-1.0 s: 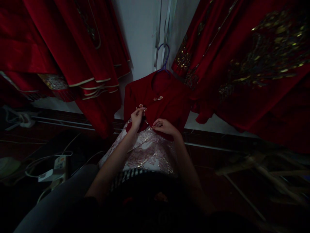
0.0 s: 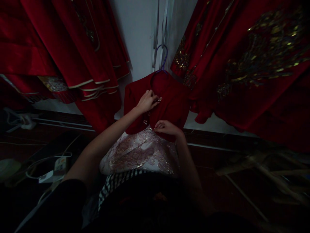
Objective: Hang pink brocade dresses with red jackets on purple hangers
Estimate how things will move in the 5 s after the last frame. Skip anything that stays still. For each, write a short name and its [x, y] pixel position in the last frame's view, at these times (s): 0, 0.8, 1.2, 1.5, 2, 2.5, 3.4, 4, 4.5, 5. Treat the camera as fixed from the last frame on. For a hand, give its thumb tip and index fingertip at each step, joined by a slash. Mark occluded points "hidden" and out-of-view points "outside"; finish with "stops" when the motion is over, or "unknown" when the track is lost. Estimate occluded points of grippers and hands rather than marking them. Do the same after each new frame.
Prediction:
red jacket with jeweled clasps: [156, 104] [156, 104] [156, 90] [155, 88] [156, 93] [123, 120] [123, 117] stops
pink brocade dress: [144, 149] [144, 149] [144, 149] [144, 149] [144, 149] [150, 136] [151, 136] [151, 139] stops
left hand: [159, 102]/[158, 99] [155, 97]/[156, 92] [141, 97]/[134, 83] [135, 89]/[129, 77] [125, 88]/[126, 89] [124, 115]/[120, 100] [126, 93]/[127, 92] [155, 105]/[156, 104] [153, 108]/[155, 107] [153, 108]/[155, 107]
right hand: [155, 131]/[155, 128] [160, 86]/[161, 86] [178, 88]/[179, 88] [187, 83]/[188, 85] [184, 86]/[186, 93] [186, 89]/[186, 93] [197, 97]/[196, 97] [196, 96]/[195, 96] [203, 96]/[202, 97] [205, 95]/[204, 96]

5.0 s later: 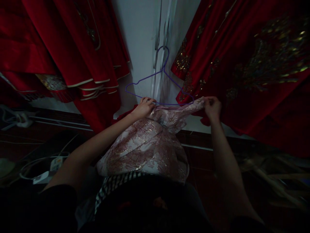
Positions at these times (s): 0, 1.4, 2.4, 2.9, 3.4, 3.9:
red jacket with jeweled clasps: [121, 118] [121, 118] [124, 121] [123, 118] [123, 114] [119, 109]
left hand: [153, 109]/[155, 108] [122, 93]/[124, 93] [126, 119]/[122, 118] unknown
right hand: [205, 97]/[204, 99] [188, 85]/[189, 85] [187, 87]/[187, 89] stops

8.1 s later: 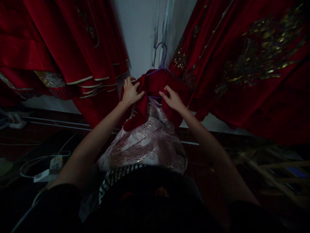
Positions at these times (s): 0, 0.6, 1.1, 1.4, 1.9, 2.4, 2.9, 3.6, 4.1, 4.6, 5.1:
red jacket with jeweled clasps: [156, 94] [156, 99] stops
left hand: [144, 92]/[142, 87] [151, 105]/[149, 101] [152, 104]/[153, 102] [154, 105]/[155, 102] [155, 105]/[155, 104] [155, 105]/[155, 105] [157, 105]/[156, 104] [169, 122]/[169, 120] [166, 123]/[164, 127] [162, 120]/[160, 115] [163, 112]/[156, 104]
right hand: [159, 93]/[161, 94] [154, 103]/[159, 102] [158, 102]/[159, 100] [158, 102]/[158, 101] [158, 102]/[157, 99] [156, 103]/[156, 98] [157, 105]/[159, 98] [167, 100]/[163, 96] [169, 102]/[164, 95] [168, 113]/[168, 110] [168, 109]/[169, 104]

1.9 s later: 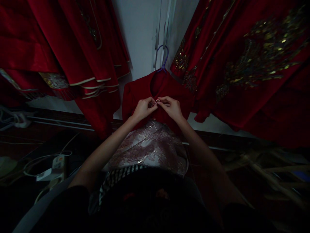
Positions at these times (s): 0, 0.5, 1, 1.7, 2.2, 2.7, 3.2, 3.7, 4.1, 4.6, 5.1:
left hand: [156, 106]/[156, 105] [156, 106]/[156, 106] [158, 105]/[157, 105] [170, 123]/[170, 121] [167, 124]/[165, 128] [163, 121]/[161, 116] [164, 113]/[157, 105] [159, 114]/[156, 109] [155, 118]/[154, 112] [158, 116]/[157, 113] [153, 114]/[151, 115]
right hand: [159, 103]/[158, 100] [157, 104]/[157, 99] [158, 105]/[160, 99] [168, 101]/[164, 97] [170, 103]/[165, 96] [169, 114]/[169, 111] [169, 109]/[170, 105] [158, 116]/[160, 112] [162, 116]/[162, 114] [162, 115]/[164, 110] [158, 116]/[159, 111]

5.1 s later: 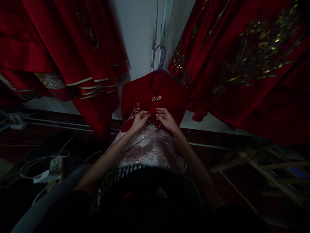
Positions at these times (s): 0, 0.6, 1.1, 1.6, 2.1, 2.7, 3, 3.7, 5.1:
left hand: [151, 114]/[149, 115] [147, 114]/[149, 115] [141, 112]/[139, 109] [139, 107]/[140, 106] [141, 109]/[141, 105] [137, 112]/[138, 110] [137, 121]/[136, 116] [143, 117]/[138, 115] [147, 124]/[145, 123]
right hand: [156, 115]/[157, 110] [151, 118]/[152, 113] [152, 117]/[154, 113] [143, 109]/[144, 106] [143, 107]/[142, 104] [150, 110]/[147, 109] [156, 120]/[156, 118] [153, 121]/[155, 120] [149, 122]/[149, 121]

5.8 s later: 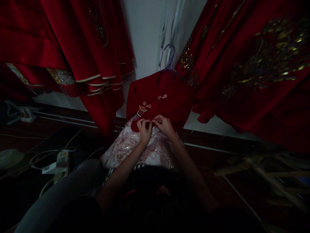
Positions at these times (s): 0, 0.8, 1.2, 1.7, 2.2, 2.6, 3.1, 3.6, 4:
left hand: [151, 123]/[150, 122] [151, 123]/[150, 121] [151, 124]/[151, 122] [153, 124]/[151, 121] [153, 124]/[152, 121] [153, 123]/[151, 122] [147, 115]/[148, 114] [148, 105]/[149, 107] [155, 102]/[156, 103]
right hand: [154, 121]/[154, 120] [154, 121]/[153, 119] [154, 121]/[153, 119] [159, 116]/[158, 116] [156, 122]/[155, 120] [155, 122]/[155, 120] [158, 123]/[157, 121] [159, 124]/[157, 121] [162, 126]/[160, 125]

